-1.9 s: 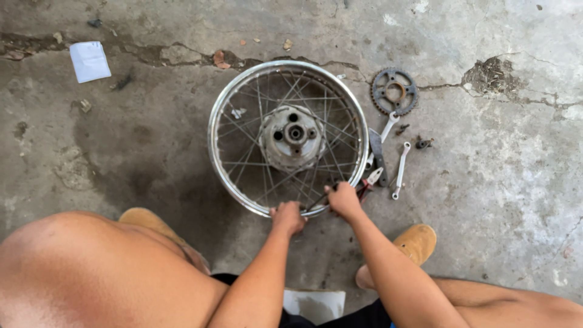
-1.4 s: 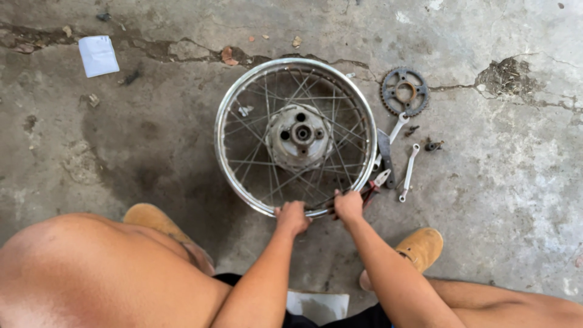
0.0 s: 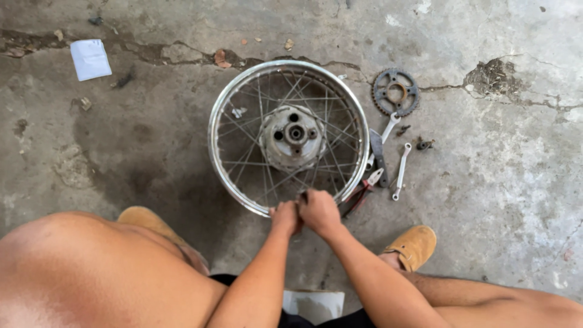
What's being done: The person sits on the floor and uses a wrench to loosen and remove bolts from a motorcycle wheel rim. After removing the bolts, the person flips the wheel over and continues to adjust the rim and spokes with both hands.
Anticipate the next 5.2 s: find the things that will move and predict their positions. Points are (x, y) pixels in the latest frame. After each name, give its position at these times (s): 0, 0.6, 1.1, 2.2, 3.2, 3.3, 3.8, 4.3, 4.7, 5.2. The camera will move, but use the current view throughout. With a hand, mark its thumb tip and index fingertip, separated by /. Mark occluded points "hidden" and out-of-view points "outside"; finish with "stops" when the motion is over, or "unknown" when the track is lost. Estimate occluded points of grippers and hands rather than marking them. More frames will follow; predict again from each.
small dark wrench: (304, 197) (324, 202) (318, 195) (320, 210) (307, 214) (315, 207) (328, 204) (327, 202) (312, 213) (323, 206)
left hand: (301, 212)/(302, 212) (306, 221)/(302, 213) (305, 219)/(303, 211) (304, 216)/(305, 209) (300, 217)/(303, 209) (304, 217)/(304, 210) (308, 219)/(305, 212) (309, 220)/(305, 211) (303, 218)/(302, 212) (309, 220)/(304, 211)
right hand: (302, 200)/(308, 203) (331, 193)/(328, 207) (320, 187)/(325, 194) (317, 207)/(317, 215) (304, 215)/(310, 217) (312, 204)/(320, 212) (336, 196)/(332, 206) (329, 196)/(334, 205) (308, 210)/(314, 214) (330, 197)/(327, 205)

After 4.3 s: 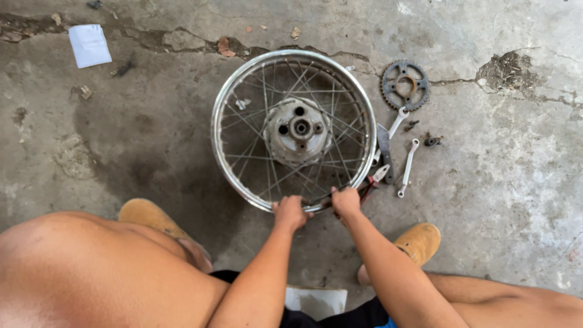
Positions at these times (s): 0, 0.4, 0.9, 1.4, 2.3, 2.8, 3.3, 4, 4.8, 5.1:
small dark wrench: (328, 197) (313, 207) (324, 201) (316, 200) (325, 199) (327, 203) (327, 197) (329, 200) (320, 188) (336, 186)
left hand: (310, 215)/(306, 205) (304, 213)/(303, 206) (310, 214)/(305, 206) (305, 212)/(306, 204) (311, 215)/(306, 207) (311, 216)/(308, 206) (309, 216)/(307, 204) (311, 217)/(308, 204) (297, 194)/(298, 185) (302, 208)/(305, 213)
right hand: (330, 190)/(335, 200) (310, 204)/(315, 208) (331, 192)/(328, 200) (314, 201)/(316, 204) (325, 190)/(328, 202) (326, 198)/(327, 209) (335, 191)/(337, 198) (331, 194)/(334, 198) (316, 186)/(319, 190) (338, 181)/(338, 186)

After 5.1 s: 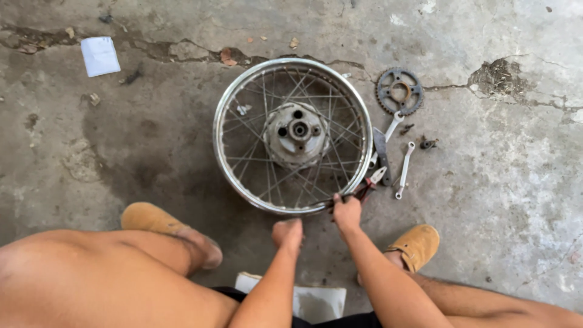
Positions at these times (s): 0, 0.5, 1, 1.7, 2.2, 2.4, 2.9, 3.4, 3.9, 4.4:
left hand: (297, 224)/(300, 229) (304, 215)/(302, 220) (305, 217)/(302, 222) (303, 224)/(302, 225) (305, 223)/(305, 227) (307, 222)/(309, 226) (305, 225)/(308, 226) (308, 227)/(312, 229) (307, 228)/(312, 230) (314, 227)/(309, 231)
right hand: (334, 197)/(334, 202) (329, 199)/(330, 203) (329, 201)/(329, 206) (332, 197)/(332, 205) (330, 198)/(332, 205) (325, 202)/(326, 211) (330, 202)/(326, 208) (326, 207)/(332, 204) (329, 212)/(336, 207) (331, 208)/(337, 207)

